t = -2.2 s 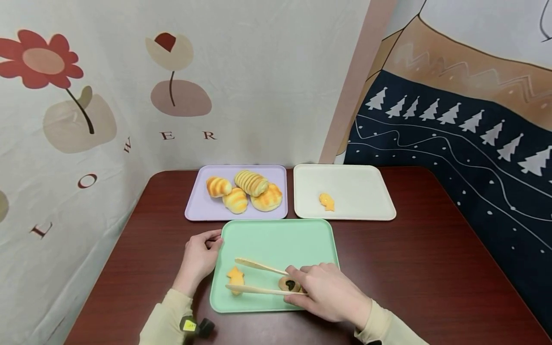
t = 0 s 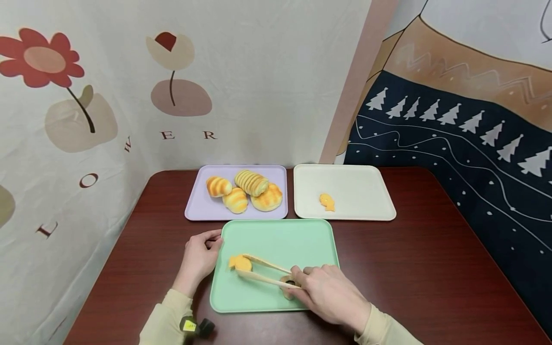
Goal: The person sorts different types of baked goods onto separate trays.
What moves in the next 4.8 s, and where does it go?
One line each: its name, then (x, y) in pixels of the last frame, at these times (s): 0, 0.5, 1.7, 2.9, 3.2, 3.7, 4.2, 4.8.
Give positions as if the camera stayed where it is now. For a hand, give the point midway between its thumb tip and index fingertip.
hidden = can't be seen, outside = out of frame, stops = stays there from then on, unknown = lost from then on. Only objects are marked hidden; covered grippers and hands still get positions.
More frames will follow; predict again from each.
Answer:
wooden tongs: (274, 274) (290, 253) (349, 212) (363, 211) (364, 212) (358, 220) (342, 249) (329, 279)
yellow fish-shaped cookie: (241, 264) (257, 240) (326, 192) (340, 196) stops
right hand: (286, 291) (299, 266) (352, 225) (368, 232) (368, 232) (362, 235) (346, 258) (334, 288)

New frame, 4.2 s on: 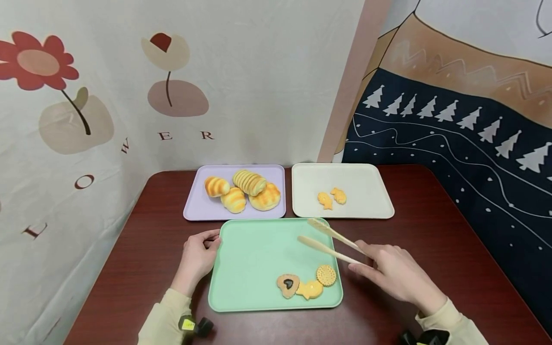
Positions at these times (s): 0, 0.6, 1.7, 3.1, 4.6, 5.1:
wooden tongs: (339, 247) (326, 278) (320, 290) (332, 253) (367, 214) (373, 212)
brown heart cookie with dark center: (288, 285) (288, 285) (285, 288) (298, 241) (345, 198) (353, 197)
right hand: (343, 256) (331, 287) (328, 296) (341, 260) (375, 225) (379, 223)

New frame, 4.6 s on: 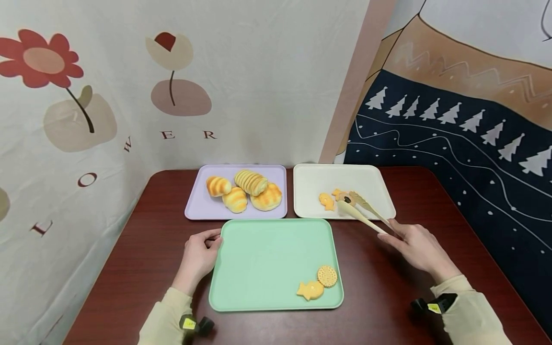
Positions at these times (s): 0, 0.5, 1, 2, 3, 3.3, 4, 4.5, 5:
wooden tongs: (368, 216) (375, 214) (375, 214) (371, 227) (350, 280) (344, 288) (342, 291) (341, 293) (337, 291)
right hand: (376, 226) (381, 225) (381, 226) (376, 240) (359, 287) (356, 298) (356, 305) (353, 306) (349, 303)

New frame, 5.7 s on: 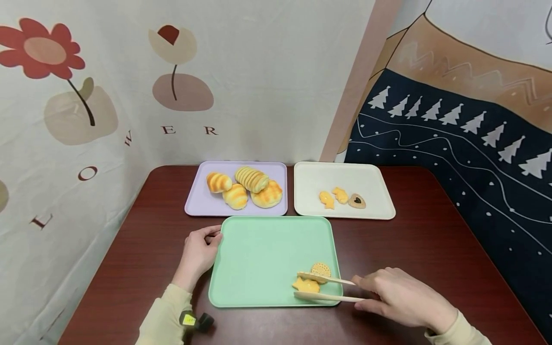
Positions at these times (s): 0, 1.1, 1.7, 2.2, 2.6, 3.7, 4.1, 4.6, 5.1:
wooden tongs: (335, 288) (345, 247) (352, 234) (358, 219) (364, 210) (375, 192) (373, 192) (380, 195) (384, 198)
yellow fish-shaped cookie: (306, 285) (320, 239) (322, 225) (329, 203) (339, 195) (354, 181) (353, 181) (356, 186) (359, 188)
right hand: (346, 301) (356, 257) (362, 244) (366, 230) (374, 222) (380, 206) (380, 205) (385, 207) (391, 211)

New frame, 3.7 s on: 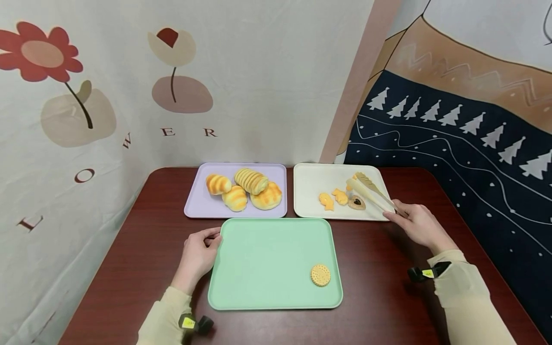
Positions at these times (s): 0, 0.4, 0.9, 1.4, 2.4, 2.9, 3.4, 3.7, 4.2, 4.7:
wooden tongs: (374, 194) (373, 193) (380, 196) (384, 199) (369, 223) (357, 250) (351, 271) (351, 279) stops
right hand: (380, 207) (379, 206) (385, 208) (391, 212) (379, 234) (364, 261) (360, 284) (360, 290) (362, 297) (361, 297)

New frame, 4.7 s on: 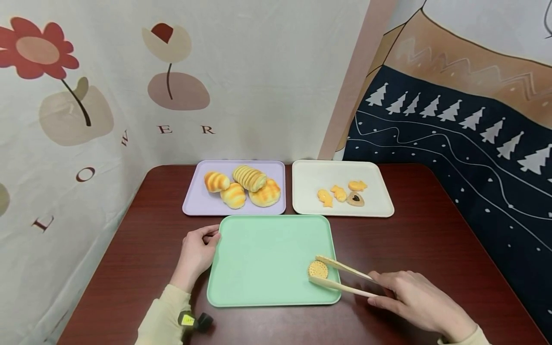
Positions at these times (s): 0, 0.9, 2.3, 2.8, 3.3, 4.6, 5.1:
wooden tongs: (348, 279) (347, 271) (344, 242) (342, 230) (340, 217) (332, 200) (329, 198)
round patterned biscuit: (318, 270) (317, 262) (314, 233) (314, 220) (312, 209) (309, 193) (307, 191)
right hand: (359, 293) (358, 282) (354, 250) (351, 238) (347, 227) (338, 209) (334, 208)

